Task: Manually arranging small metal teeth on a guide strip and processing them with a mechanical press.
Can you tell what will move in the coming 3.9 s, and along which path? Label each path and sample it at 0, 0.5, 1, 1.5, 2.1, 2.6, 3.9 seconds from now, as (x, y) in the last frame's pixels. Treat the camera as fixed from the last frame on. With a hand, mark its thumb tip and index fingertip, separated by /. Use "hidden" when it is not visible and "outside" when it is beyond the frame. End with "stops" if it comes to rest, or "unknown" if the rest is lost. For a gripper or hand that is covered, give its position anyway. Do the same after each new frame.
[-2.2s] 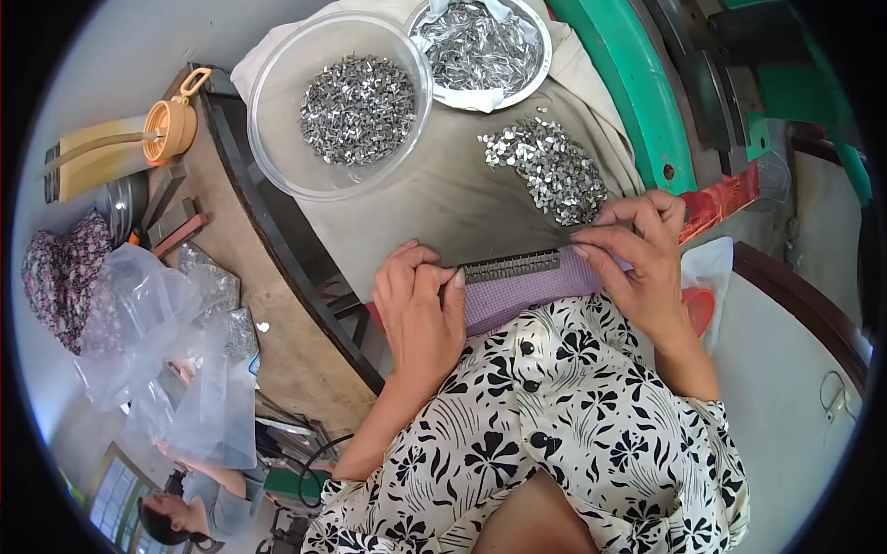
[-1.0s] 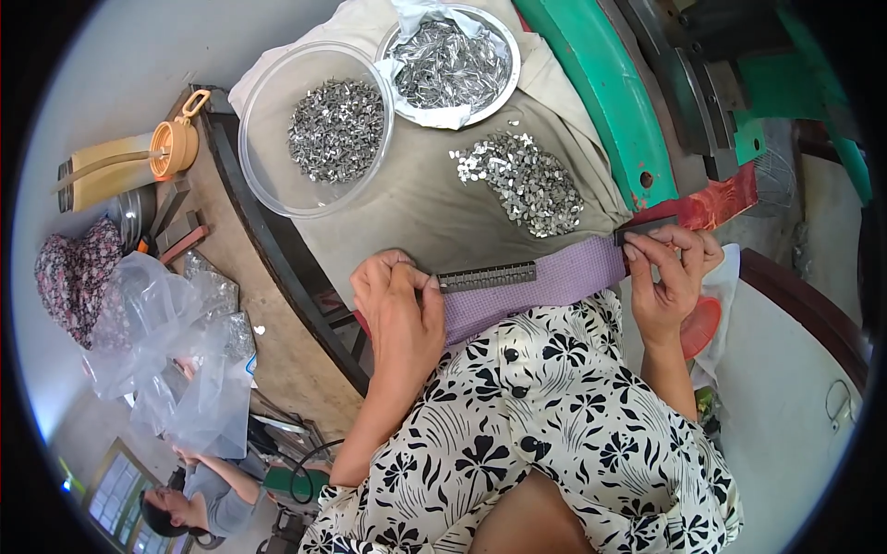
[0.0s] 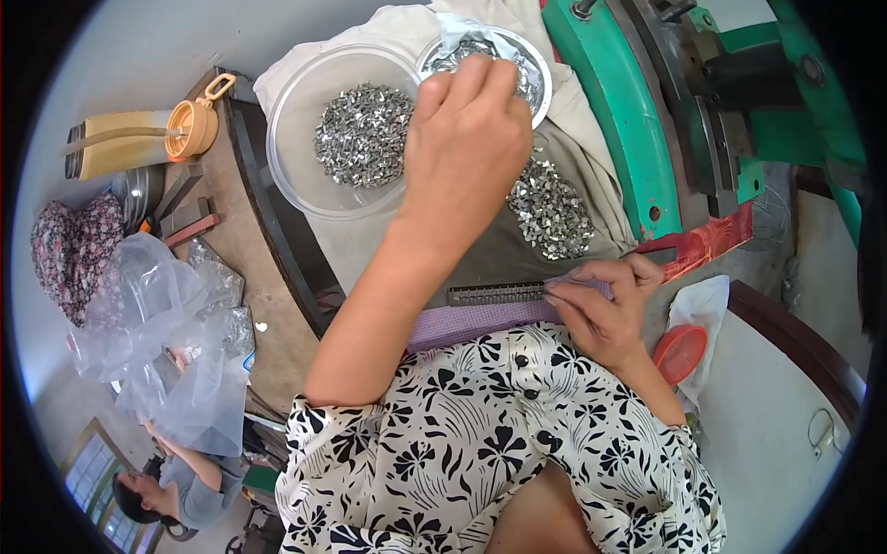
flat dark metal bar: (654, 258) (654, 258) (654, 258) (654, 258) (654, 258) hidden (560, 249)
left hand: (509, 121)/(505, 119) (414, 259)/(411, 239) (429, 299)/(423, 286) (442, 312)/(439, 300) (445, 314)/(440, 304) (451, 316)/(443, 299) (460, 313)/(454, 296)
right hand: (551, 299)/(552, 288) (486, 313)/(474, 301) (482, 309)/(472, 291) (495, 304)/(485, 292) (479, 312)/(476, 297) (580, 291)/(579, 276) (576, 268)/(584, 244)

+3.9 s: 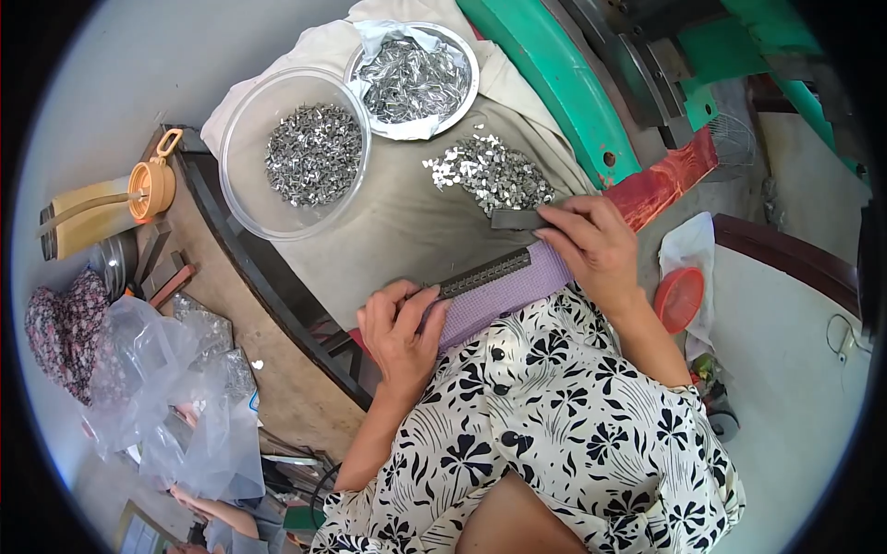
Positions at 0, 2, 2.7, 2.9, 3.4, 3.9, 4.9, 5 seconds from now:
slotted metal guide strip: (484, 274) (468, 276) (476, 276) (480, 273) (480, 273) (464, 272) (483, 286) (491, 287)
flat dark metal bar: (523, 219) (501, 216) (501, 216) (515, 216) (516, 226) (456, 284) (475, 275) (483, 276)
left hand: (443, 307)/(432, 291) (446, 317)/(426, 282) (446, 318)/(424, 281) (445, 318)/(423, 284) (423, 309)/(413, 301) (427, 299)/(417, 300) (454, 307)/(445, 287) (461, 309)/(457, 286)
right hand: (545, 234)/(546, 208) (514, 260)/(512, 247) (522, 274)/(513, 266) (550, 249)/(547, 230) (557, 238)/(552, 211) (506, 283)/(486, 266) (530, 274)/(527, 260) (534, 276)/(531, 265)

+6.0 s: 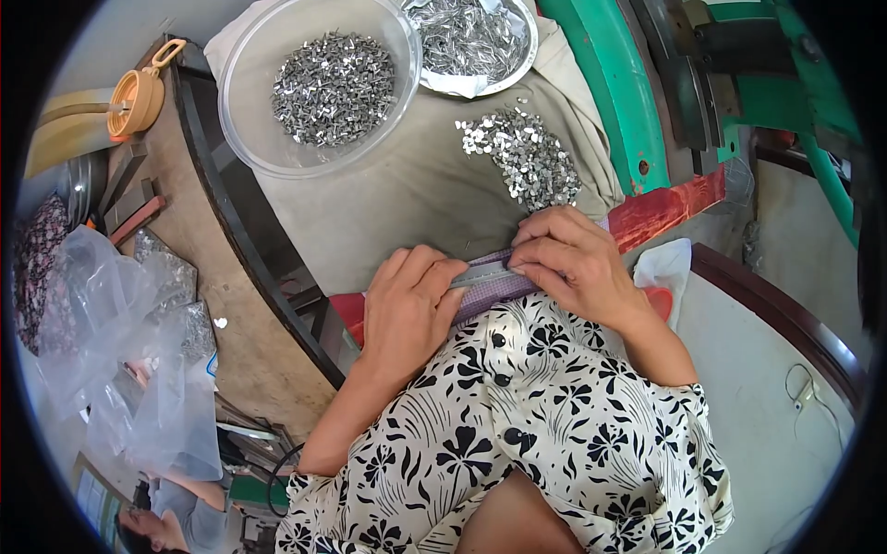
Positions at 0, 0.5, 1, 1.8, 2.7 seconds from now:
slotted metal guide strip: (488, 278) (486, 278) (487, 273) (695, 184) (663, 120)
flat dark metal bar: (488, 271) (485, 272) (486, 266) (705, 187) (673, 118)
left hand: (458, 293)/(458, 268) (457, 295)/(459, 270) (435, 296)/(450, 268) (698, 145)/(701, 142) (650, 151)/(691, 130)
right hand: (522, 273)/(522, 259) (522, 286)/(516, 270) (530, 276)/(531, 254) (700, 219)/(717, 214) (700, 125)/(701, 103)

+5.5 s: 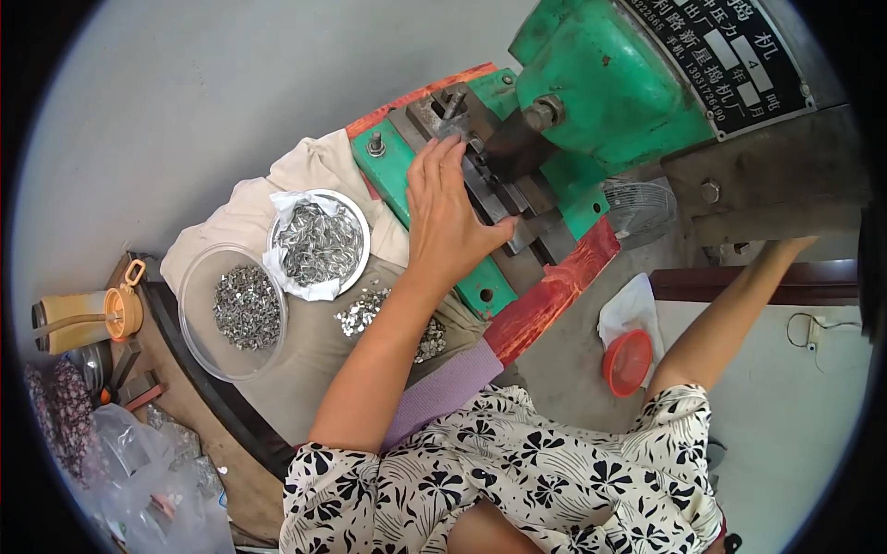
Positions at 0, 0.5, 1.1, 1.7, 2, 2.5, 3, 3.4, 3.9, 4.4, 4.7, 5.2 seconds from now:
slotted metal guide strip: (489, 198) (493, 200) (508, 230) (520, 222) (526, 221) (535, 218) (478, 326) (244, 297) (311, 334) (402, 413) (396, 418) (396, 418)
flat dark metal bar: (493, 194) (497, 195) (516, 226) (519, 221) (522, 221) (533, 218) (453, 338) (222, 299) (488, 355) (477, 347) (464, 348) (464, 348)
left hand: (499, 219)/(459, 143) (506, 217)/(468, 138) (507, 260)/(474, 183) (521, 266)/(485, 174) (531, 262)/(489, 173) (508, 319)/(505, 292) (425, 324)/(432, 304) (246, 318)/(231, 281) (307, 382)/(306, 350) (379, 431)/(369, 428) (355, 415)/(352, 406) (355, 417)/(350, 411)
right hand: (807, 189)/(810, 181) (821, 201)/(817, 185) (816, 182)/(822, 175) (563, 191)/(552, 186) (573, 209)/(570, 190) (550, 260)/(562, 262) (511, 342)/(513, 316) (266, 288)/(261, 255) (517, 327)/(517, 326) (496, 343)/(503, 331) (396, 397)/(389, 390) (389, 355)/(387, 351)

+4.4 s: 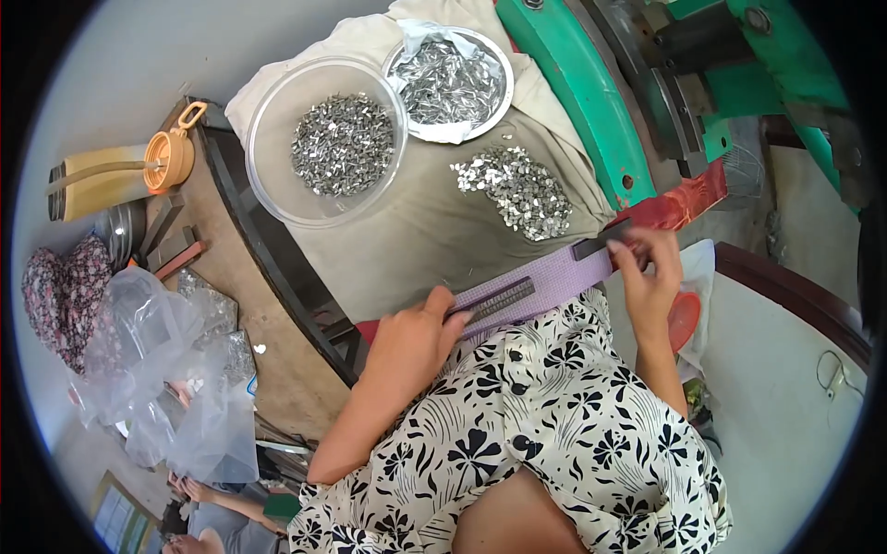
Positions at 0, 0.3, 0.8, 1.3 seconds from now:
left hand: (462, 318)/(448, 314) (439, 294)/(439, 283) (436, 298)/(433, 289) (423, 299)/(420, 294)
right hand: (609, 247)/(620, 235) (493, 280)/(489, 270) (506, 226)/(507, 220) (485, 195)/(465, 169)

